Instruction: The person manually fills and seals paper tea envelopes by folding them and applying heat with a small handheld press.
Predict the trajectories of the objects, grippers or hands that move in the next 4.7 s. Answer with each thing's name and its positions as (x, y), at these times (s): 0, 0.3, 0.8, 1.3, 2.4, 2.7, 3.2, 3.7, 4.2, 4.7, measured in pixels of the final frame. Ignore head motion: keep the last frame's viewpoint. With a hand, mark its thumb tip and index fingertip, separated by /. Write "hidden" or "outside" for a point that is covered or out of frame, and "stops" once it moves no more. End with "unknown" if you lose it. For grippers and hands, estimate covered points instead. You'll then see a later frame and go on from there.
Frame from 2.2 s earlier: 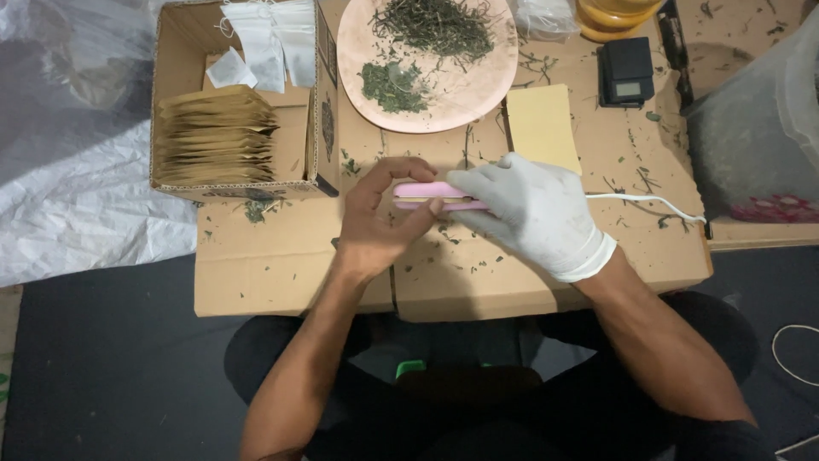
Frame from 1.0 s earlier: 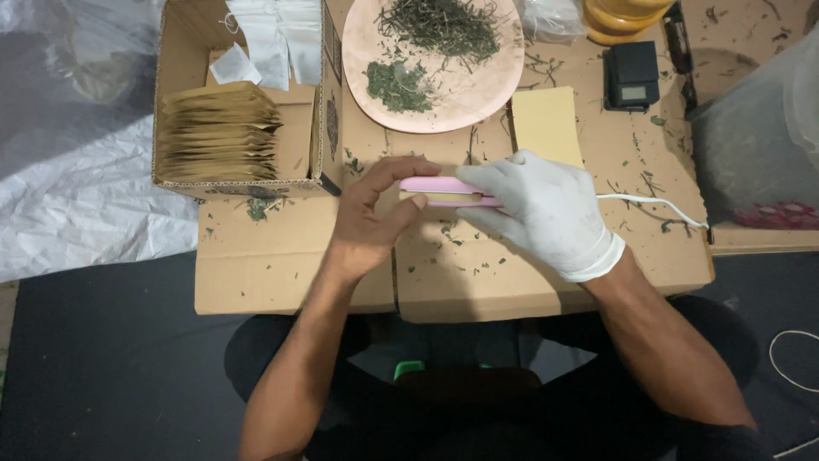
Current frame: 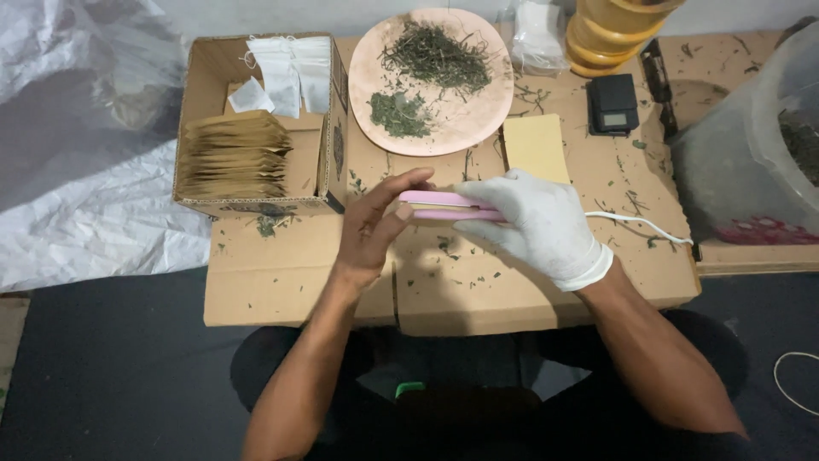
pink handheld heat sealer: (457, 206) (471, 192) (479, 193) (548, 154) (611, 169) (610, 171) (604, 174) stops
brown paper tea envelope: (442, 209) (437, 212) (440, 214) (379, 193) (306, 110) (314, 115) (318, 122) (317, 147) (318, 157) (318, 157)
left hand: (410, 204)/(426, 170) (431, 215)/(442, 193) (422, 209)/(442, 215) (361, 205)/(372, 187) (292, 131)/(291, 106) (303, 135)/(303, 116) (312, 138)/(312, 111) (311, 159)/(299, 130) (362, 307)/(348, 268) (362, 305)/(346, 265)
right hand: (459, 224)/(457, 191) (474, 212)/(473, 184) (474, 213)/(477, 181) (547, 180)/(555, 147) (602, 190)/(628, 178) (597, 190)/(628, 190) (592, 192)/(622, 189) (586, 185)/(623, 195) (585, 185)/(618, 191) (586, 186)/(618, 188)

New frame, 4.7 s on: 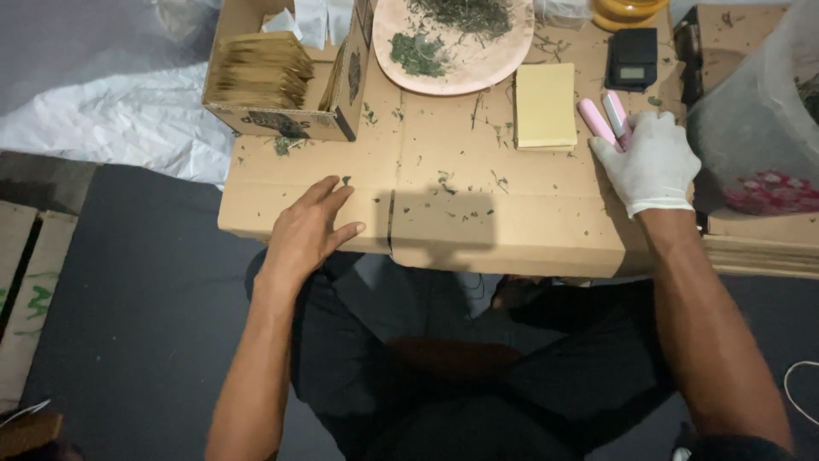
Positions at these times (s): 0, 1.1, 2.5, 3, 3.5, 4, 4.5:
pink handheld heat sealer: (608, 124) (596, 118) (583, 87) stops
left hand: (358, 227)/(348, 189) (358, 227)/(347, 188) (235, 67)/(245, 71) (259, 34)/(275, 30) (270, 40)/(293, 27) (263, 40)/(293, 31) (267, 29)/(272, 27)
right hand: (593, 141)/(626, 145) (593, 143)/(627, 148) (592, 140)/(630, 154) (592, 151)/(634, 126) (590, 158)/(646, 106) (588, 160)/(638, 121) (587, 161)/(636, 128)

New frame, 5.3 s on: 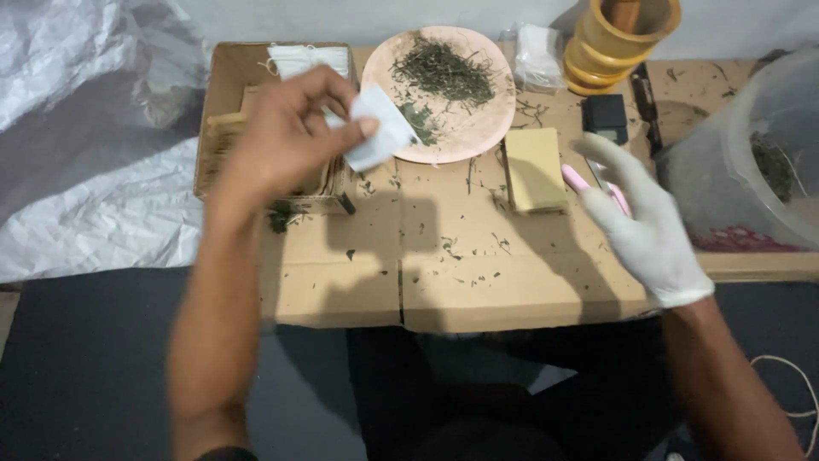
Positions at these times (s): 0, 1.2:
white filled tea bag: (374, 128) (465, 205)
left hand: (369, 128)/(354, 120) (434, 236)/(434, 219)
right hand: (577, 186)/(582, 136) (480, 178)/(509, 192)

